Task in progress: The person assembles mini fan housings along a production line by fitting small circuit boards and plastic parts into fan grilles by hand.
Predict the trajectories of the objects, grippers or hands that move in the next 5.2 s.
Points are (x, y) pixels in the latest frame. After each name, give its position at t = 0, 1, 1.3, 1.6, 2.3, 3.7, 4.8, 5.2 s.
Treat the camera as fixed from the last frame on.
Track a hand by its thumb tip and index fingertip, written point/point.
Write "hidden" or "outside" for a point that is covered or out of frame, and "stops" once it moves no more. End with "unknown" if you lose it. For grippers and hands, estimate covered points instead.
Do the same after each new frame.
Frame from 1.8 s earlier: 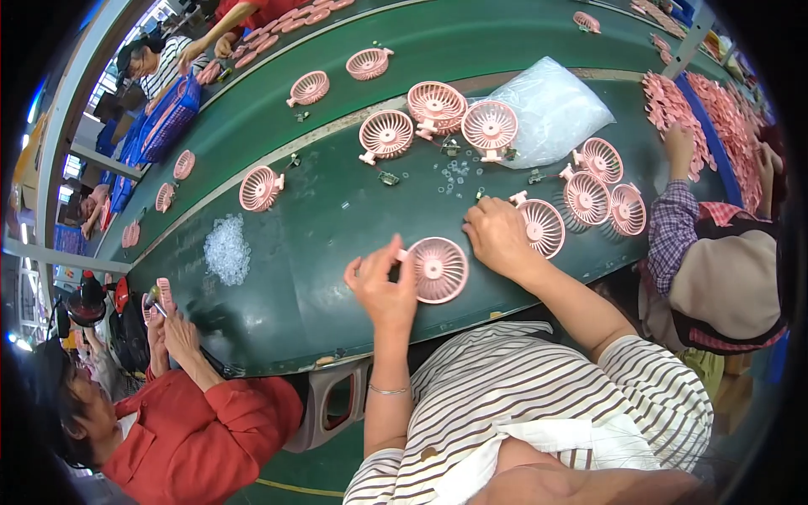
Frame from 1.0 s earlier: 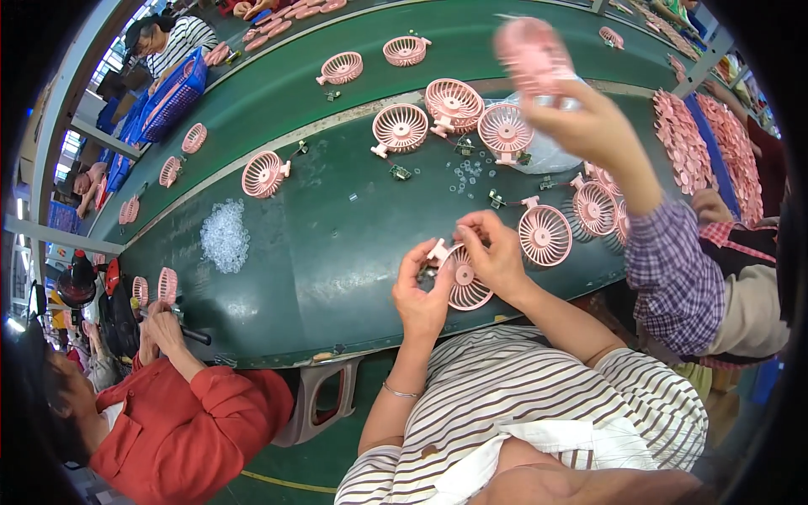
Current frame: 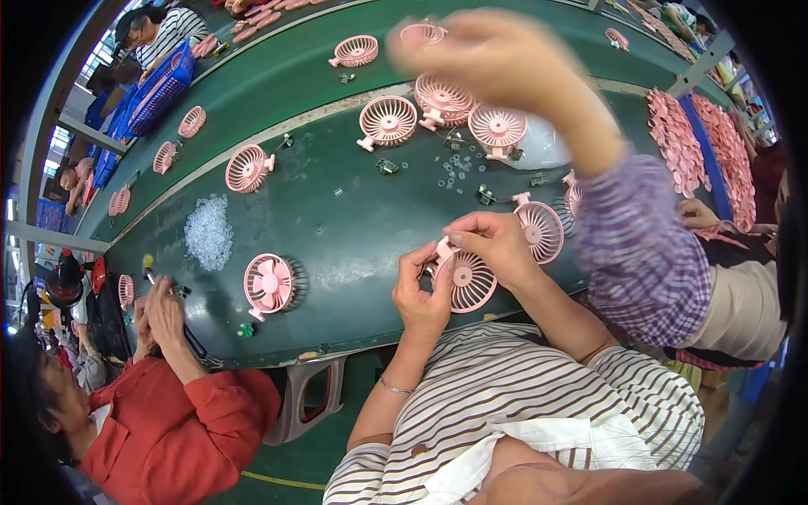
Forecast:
pink fan grille housing: (465, 279) (453, 288) (481, 285) (525, 242) (598, 231) stops
pink fan grille housing: (388, 120) (388, 120) (388, 120) (388, 120) (396, 252) (443, 285) stops
left hand: (448, 262)/(430, 246) (436, 265)/(424, 243) (437, 257)/(425, 232) (324, 174)/(328, 152) (444, 248)/(421, 253) (427, 260)/(411, 241) (424, 259)/(409, 250) (424, 259)/(413, 244)
right hand: (452, 237)/(446, 233) (447, 257)/(430, 243) (476, 254)/(468, 243) (536, 217)/(536, 202) (482, 203)/(485, 195) (434, 236)/(433, 233) (429, 242)/(427, 240) (441, 258)/(430, 250)

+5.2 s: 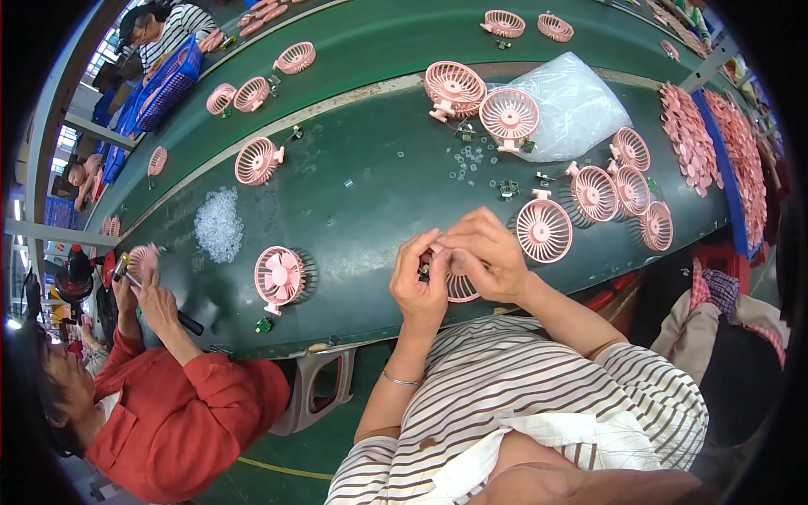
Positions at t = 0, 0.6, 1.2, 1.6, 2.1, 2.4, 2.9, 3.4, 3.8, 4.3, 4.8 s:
pink fan grille housing: (458, 271) (535, 238) (557, 224) stops
pink fan grille housing: (454, 85) (454, 85) (428, 86) (417, 242) (415, 260) (424, 275) (425, 275) (461, 286) (464, 284) (467, 284) (472, 284)
left hand: (443, 248)/(432, 233) (406, 181)/(406, 164) (391, 106)/(381, 110) (390, 254)/(376, 249) (420, 258)/(431, 247) (403, 257)/(382, 272) (410, 249)/(407, 227) (445, 258)/(432, 237) (447, 261)/(430, 247) (453, 262)/(434, 249) (454, 262)/(436, 251)
right hand: (461, 247)/(450, 238) (547, 212)/(537, 198) (517, 181)/(519, 174) (500, 188)/(492, 178) (500, 190)/(496, 183) (501, 197)/(497, 188) (498, 196)/(495, 190) (454, 234)/(454, 230) (451, 238)/(451, 235) (456, 236)/(452, 234) (458, 235)/(453, 237)

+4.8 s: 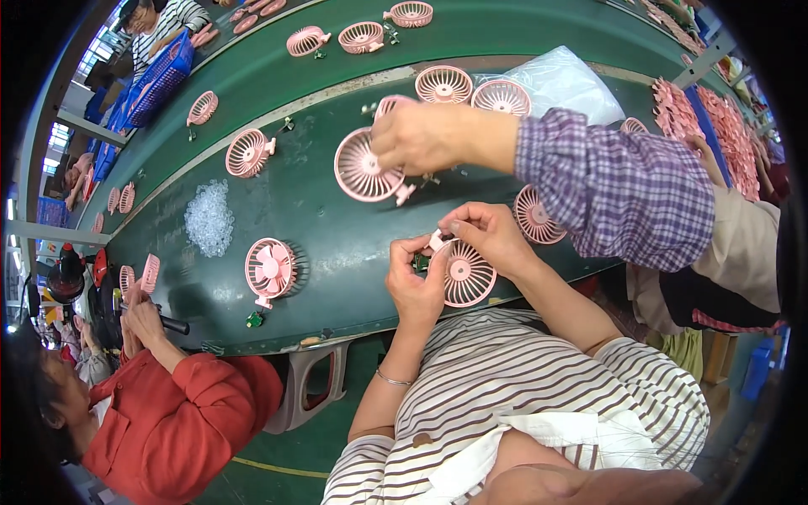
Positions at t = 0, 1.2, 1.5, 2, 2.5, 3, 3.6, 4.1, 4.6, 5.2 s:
pink fan grille housing: (462, 273) (457, 285) (456, 287) (453, 280) (502, 249) (538, 209) stops
pink fan grille housing: (369, 164) (369, 164) (369, 164) (369, 164) (369, 164) (362, 176) (405, 229) (462, 253) stops
left hand: (445, 250)/(426, 240) (445, 266)/(428, 257) (441, 266)/(427, 257) (436, 264)/(416, 235) (392, 227)/(372, 206) (363, 201)/(365, 196) (400, 221)/(427, 202) (435, 244)/(422, 222) (439, 238)/(426, 222) (444, 241)/(428, 228)
right hand: (448, 223)/(443, 225) (445, 237)/(440, 235) (443, 243)/(439, 241) (450, 259)/(437, 238) (510, 222)/(499, 213) (546, 185)/(541, 164) (465, 178)/(465, 169) (442, 216)/(439, 211) (449, 212)/(447, 208) (449, 219)/(445, 215)

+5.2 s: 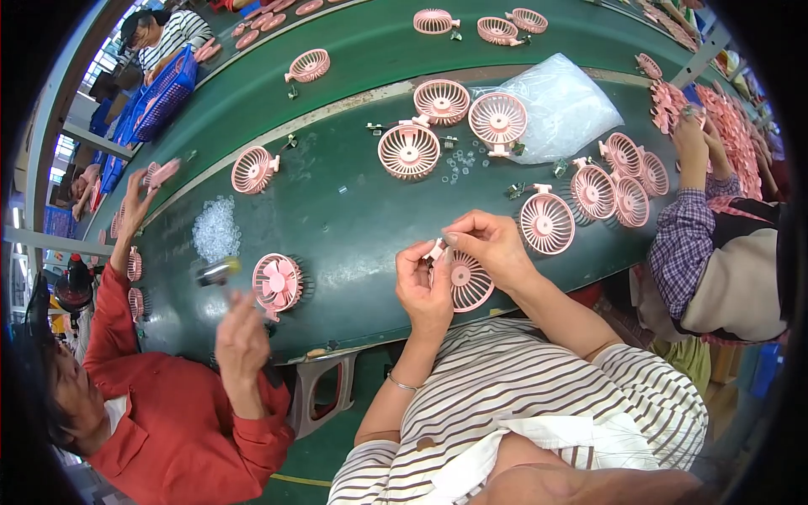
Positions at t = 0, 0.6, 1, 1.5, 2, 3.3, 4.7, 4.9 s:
pink fan grille housing: (462, 278) (460, 282) (457, 286) (481, 269) (516, 219) (530, 230) stops
pink fan grille housing: (409, 149) (409, 149) (409, 149) (409, 149) (408, 152) (365, 260) stops
pink fan grille housing: hidden hidden hidden hidden (397, 112) (385, 188) (459, 275) (458, 275)
left hand: (446, 256)/(431, 245) (449, 260)/(427, 252) (446, 264)/(429, 250) (439, 253)/(438, 234) (388, 133)/(376, 116) (393, 160)/(399, 150) (455, 261)/(437, 251) (456, 261)/(437, 251)
right hand: (451, 235)/(447, 231) (451, 240)/(446, 237) (459, 273)/(449, 252) (493, 240)/(476, 228) (523, 200)/(519, 182) (475, 203)/(479, 197) (461, 234)/(459, 228) (463, 239)/(460, 235)

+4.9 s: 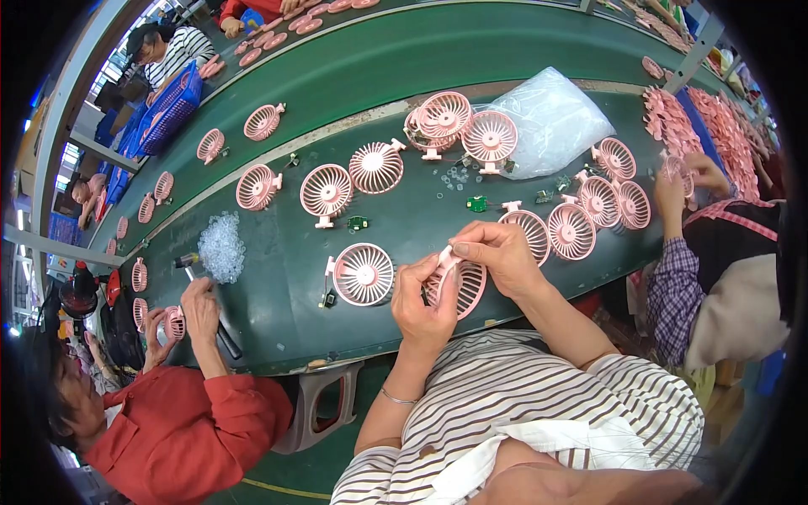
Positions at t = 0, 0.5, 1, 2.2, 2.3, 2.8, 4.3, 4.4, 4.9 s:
pink fan grille housing: (364, 274) (364, 274) (364, 274) (418, 305) (430, 306) (439, 306) (495, 249) stops
pink fan grille housing: (454, 285) (455, 284) (452, 285) (564, 243) stops
pink fan housing with blades: hidden hidden hidden hidden hidden (293, 276) (383, 281) (398, 283) (437, 303)
left hand: (451, 271)/(433, 261) (453, 272)/(435, 264) (444, 271)/(424, 251) (396, 283)/(387, 262) (407, 285)/(396, 263) (420, 287)/(409, 269) (352, 265)/(340, 257) (366, 265)/(353, 257) (419, 280)/(405, 269)
right hand: (458, 250)/(455, 246) (457, 244)/(453, 242) (465, 268)/(453, 247) (430, 245)/(433, 238) (428, 252)/(425, 250) (434, 257)/(426, 256) (484, 211)/(478, 195) (474, 208)/(469, 194) (433, 209)/(434, 206)

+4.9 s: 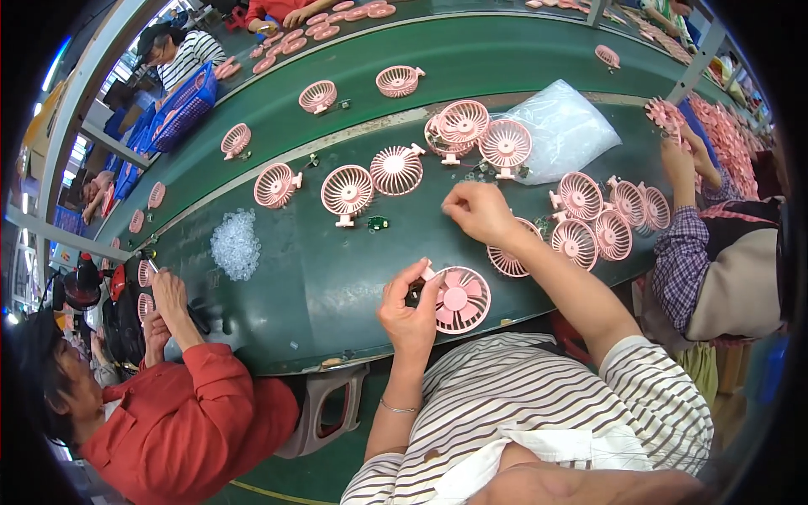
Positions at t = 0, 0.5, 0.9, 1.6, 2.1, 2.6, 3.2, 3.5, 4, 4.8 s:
pink fan housing with blades: (457, 299) (469, 301) (464, 300) (479, 282) (508, 250) stops
pink fan grille housing: (347, 189) (347, 189) (347, 189) (347, 189) (356, 208) (423, 281) (458, 298) (456, 302) (457, 300) (464, 307)
left hand: (439, 277)/(426, 266) (453, 279)/(440, 283) (447, 278)/(436, 282) (404, 244)/(388, 225) (336, 215)/(330, 217) (395, 262)/(382, 245) (434, 275)/(422, 259) (437, 277)/(425, 262) (439, 278)/(427, 262) (448, 283)/(433, 273)
right hand: (452, 210)/(453, 207) (451, 255)/(447, 253) (452, 270)/(443, 256) (484, 261)/(472, 246) (518, 230)/(515, 210) (502, 191)/(497, 189) (480, 194)/(477, 190) (477, 211)/(471, 206) (464, 227)/(460, 221) (450, 265)/(450, 257)

